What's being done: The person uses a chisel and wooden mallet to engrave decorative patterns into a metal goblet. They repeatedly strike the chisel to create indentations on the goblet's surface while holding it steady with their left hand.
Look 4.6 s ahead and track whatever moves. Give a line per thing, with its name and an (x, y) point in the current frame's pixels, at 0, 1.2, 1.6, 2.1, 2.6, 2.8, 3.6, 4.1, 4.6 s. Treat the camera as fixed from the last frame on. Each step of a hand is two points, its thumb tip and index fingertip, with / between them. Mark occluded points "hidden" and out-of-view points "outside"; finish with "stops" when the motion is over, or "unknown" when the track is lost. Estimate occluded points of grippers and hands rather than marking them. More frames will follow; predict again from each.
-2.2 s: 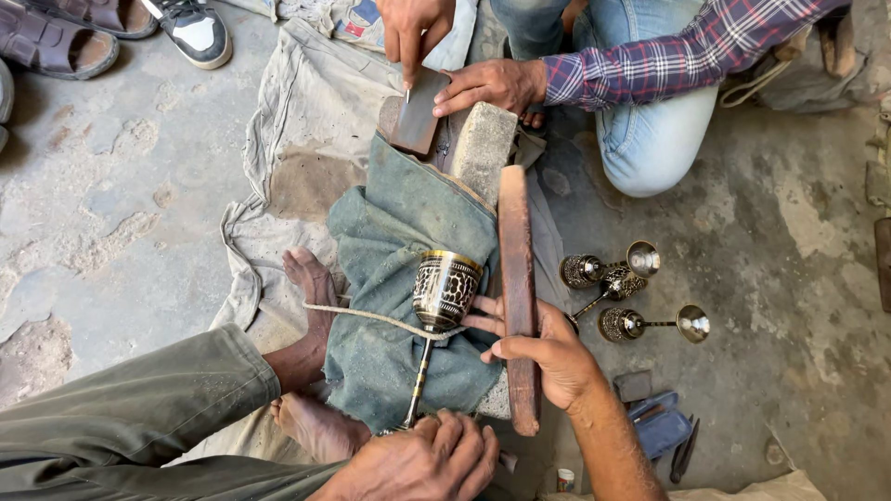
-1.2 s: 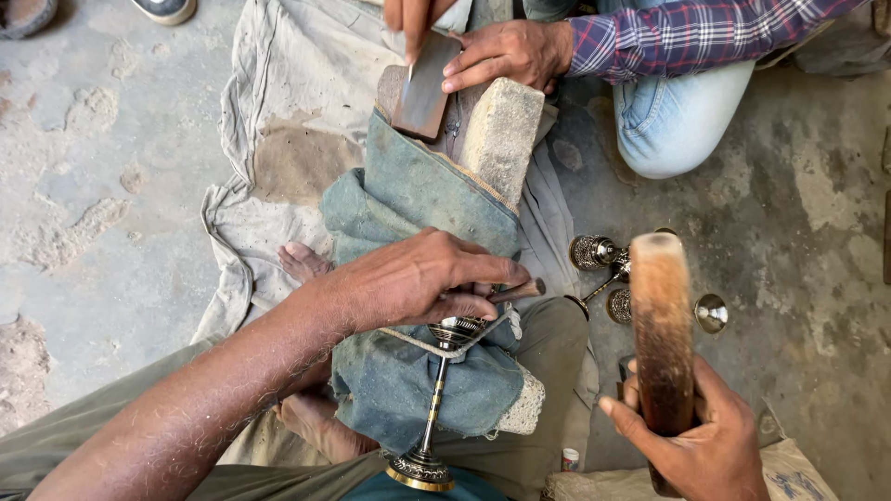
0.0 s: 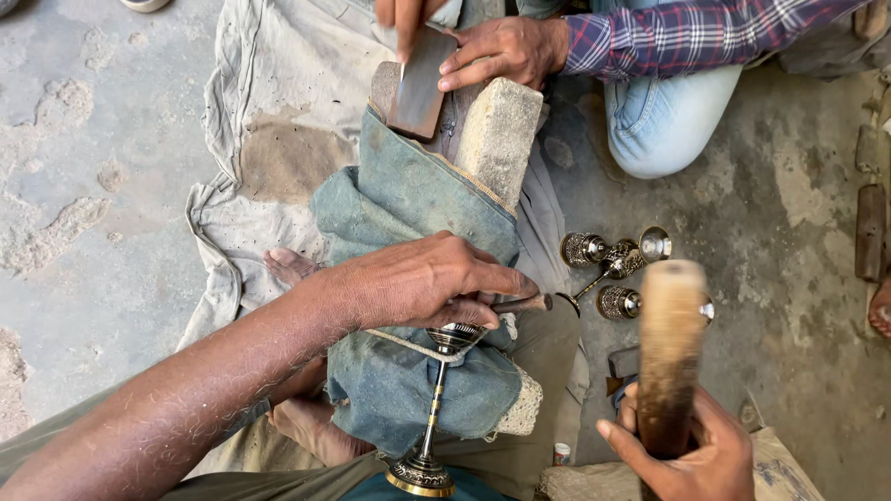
wooden mallet stick: (668, 369) (736, 375) (628, 361) (661, 350) (591, 355) (672, 302) (617, 198) (634, 184) (596, 241)
small metal chisel: (517, 305) (514, 300) (503, 298) (502, 294) (461, 243) (460, 242) (472, 243) stops
left hand: (503, 335)/(544, 292) (492, 329)/(520, 289) (497, 327)/(525, 287) (492, 320)/(524, 285) (474, 274)/(447, 252) (477, 268)/(439, 250) (485, 270)/(469, 227) (481, 274)/(469, 229) (486, 271)/(476, 232)
right hand: (620, 428)/(640, 397) (629, 405)/(654, 389) (619, 422)/(641, 392) (639, 403)/(667, 367) (577, 404)/(586, 363) (615, 371)/(628, 324) (671, 259)/(671, 196) (677, 257)/(702, 186) (650, 282)/(639, 213)

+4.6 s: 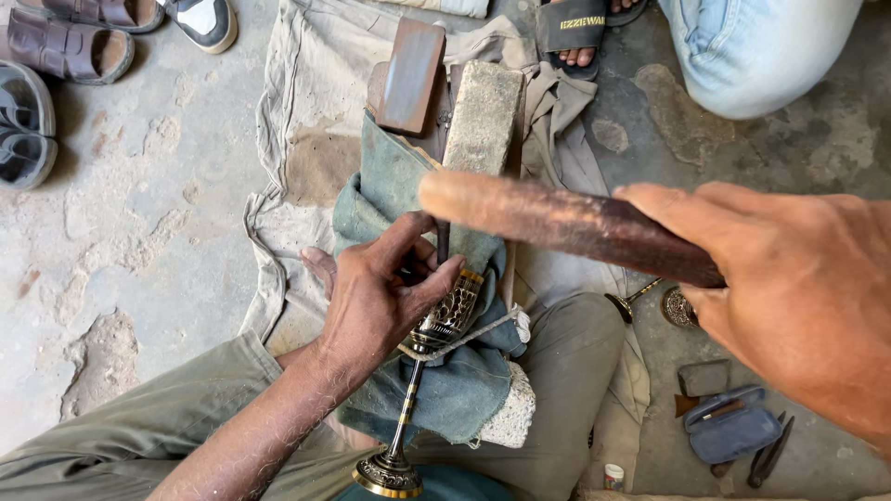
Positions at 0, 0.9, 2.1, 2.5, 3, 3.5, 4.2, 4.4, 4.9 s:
wooden mallet stick: (578, 227) (583, 199) (665, 174) (730, 161) (662, 226) (606, 240) (594, 230) (586, 247) (598, 265)
small metal chisel: (443, 244) (439, 248) (447, 244) (453, 250) (432, 256) (450, 259) stops
left hand: (455, 269)/(439, 231) (450, 275)/(438, 236) (456, 281)/(443, 231) (458, 281)/(453, 228) (451, 287)/(413, 275) (461, 290)/(453, 233) stops
right hand: (657, 273)/(626, 188) (655, 247)/(646, 182) (659, 279)/(701, 176) (654, 241)/(691, 177) (631, 330)/(652, 234) (666, 302)/(666, 218) (651, 290)/(650, 206) (649, 304)/(651, 223) (665, 324)/(644, 250)

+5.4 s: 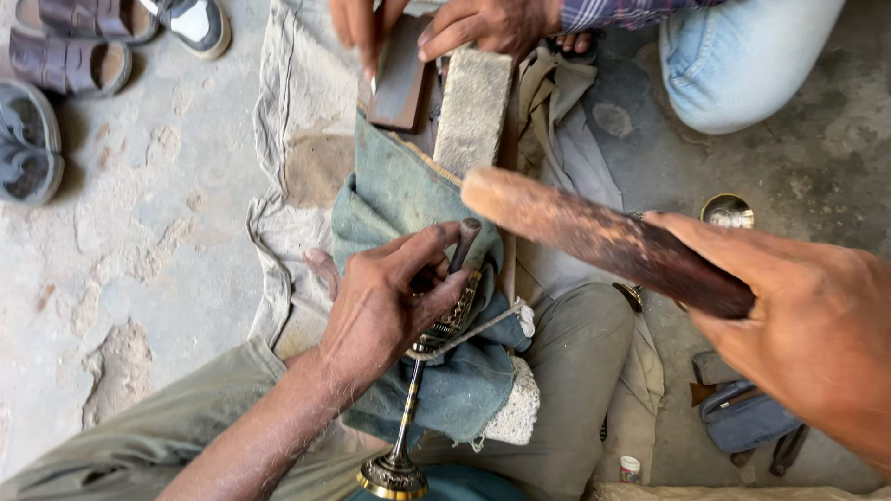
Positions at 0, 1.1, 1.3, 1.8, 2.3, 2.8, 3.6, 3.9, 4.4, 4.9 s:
wooden mallet stick: (613, 244) (606, 237) (622, 224) (601, 261) (627, 230) (657, 221) (718, 242) (646, 260) (647, 248) (664, 259)
small metal chisel: (461, 250) (464, 255) (467, 263) (469, 264) (469, 268) (475, 268) (467, 272) (463, 274) (462, 282) (474, 281)
left hand: (459, 283)/(458, 232) (469, 295)/(463, 238) (470, 298)/(467, 245) (468, 297)/(468, 244) (466, 297)/(471, 244) (466, 301)/(477, 250) (467, 305)/(475, 255) (464, 310)/(469, 262) (461, 315)/(475, 260) (466, 317)/(484, 264)
right hand: (681, 300)/(661, 223) (684, 303)/(679, 255) (679, 313)/(679, 258) (676, 322)/(674, 263) (666, 312)/(672, 247) (681, 331)/(680, 282) (691, 319)/(707, 272) (688, 330)/(698, 279) (670, 331)/(678, 272) (675, 340)/(689, 302)

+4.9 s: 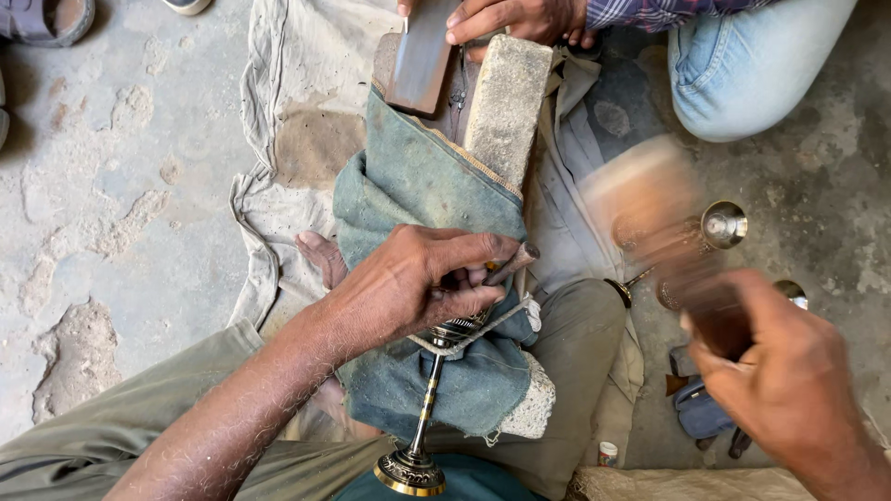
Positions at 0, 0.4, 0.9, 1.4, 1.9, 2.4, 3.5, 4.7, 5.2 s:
wooden mallet stick: (678, 253) (738, 242) (648, 288) (656, 275) (674, 266) (814, 222) (675, 277) (752, 250) (802, 223)
small metal chisel: (508, 269) (508, 269) (506, 272) (499, 267) (504, 269) (506, 271) (531, 253) (520, 247) (513, 242)
left hand: (499, 305)/(519, 252) (493, 306)/(516, 250) (495, 307)/(515, 255) (488, 307)/(505, 254) (481, 306)/(513, 251) (489, 307)/(522, 257) (503, 291)/(542, 240) (499, 287)/(524, 235) (497, 283)/(526, 225)
right hand: (683, 331)/(698, 296) (701, 333)/(729, 273) (712, 350)/(717, 314) (699, 345)/(711, 296) (707, 342)/(718, 296) (711, 322)/(729, 282) (687, 345)/(696, 315) (679, 324)/(690, 287) (690, 296)/(717, 257)

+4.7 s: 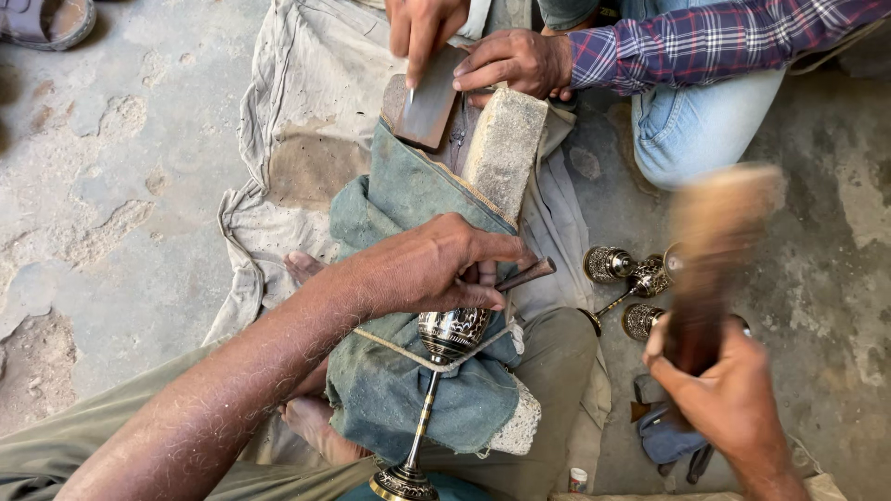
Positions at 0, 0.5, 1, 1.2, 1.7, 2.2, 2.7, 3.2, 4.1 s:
wooden mallet stick: (707, 292) (747, 271) (726, 258) (646, 262) (644, 259) (706, 255) (698, 232) (646, 238) (612, 269)
small metal chisel: (523, 276) (519, 271) (515, 264) (511, 264) (507, 263) (501, 264) (505, 266) (475, 252) (486, 261)
left hand: (504, 311)/(527, 265) (502, 306)/(530, 257) (502, 302)/(525, 249) (495, 299)/(520, 246) (496, 299)/(518, 245) (493, 300)/(507, 255) (492, 301)/(504, 260) (484, 286)/(454, 258) (485, 299)/(486, 247)
right hand: (648, 353)/(658, 321) (660, 328)/(682, 296) (675, 324)/(691, 286) (686, 340)/(687, 293) (683, 329)/(681, 289) (682, 330)/(693, 286) (670, 309)/(685, 262) (679, 316)/(694, 264) (693, 342)/(679, 306)

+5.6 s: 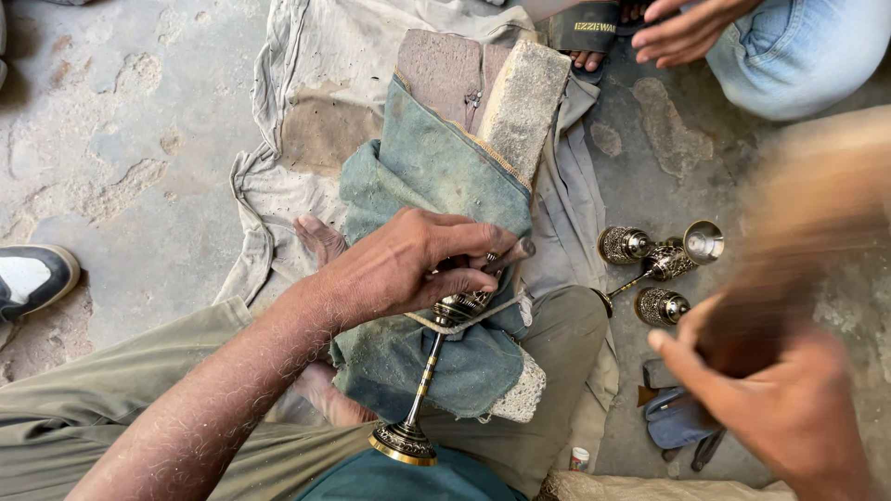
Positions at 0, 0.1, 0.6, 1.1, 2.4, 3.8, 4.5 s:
wooden mallet stick: (794, 257) (658, 289) (771, 340) (638, 303) (561, 397) (628, 241) (764, 241)
small metal chisel: (507, 256) (506, 270) (504, 267) (479, 271) hidden (512, 229) (502, 224)
left hand: (495, 292)/(514, 249) (503, 297)/(526, 256) (498, 301)/(522, 263) (470, 297)/(500, 261) (458, 486)/(467, 460) (507, 262)/(520, 208) (500, 260)/(505, 208)
right hand: (669, 351)/(694, 338) (669, 371)/(695, 339) (660, 368)/(682, 370) (654, 368)/(683, 335) (534, 397)/(543, 389) (695, 297)/(694, 256) (712, 291)/(709, 257)

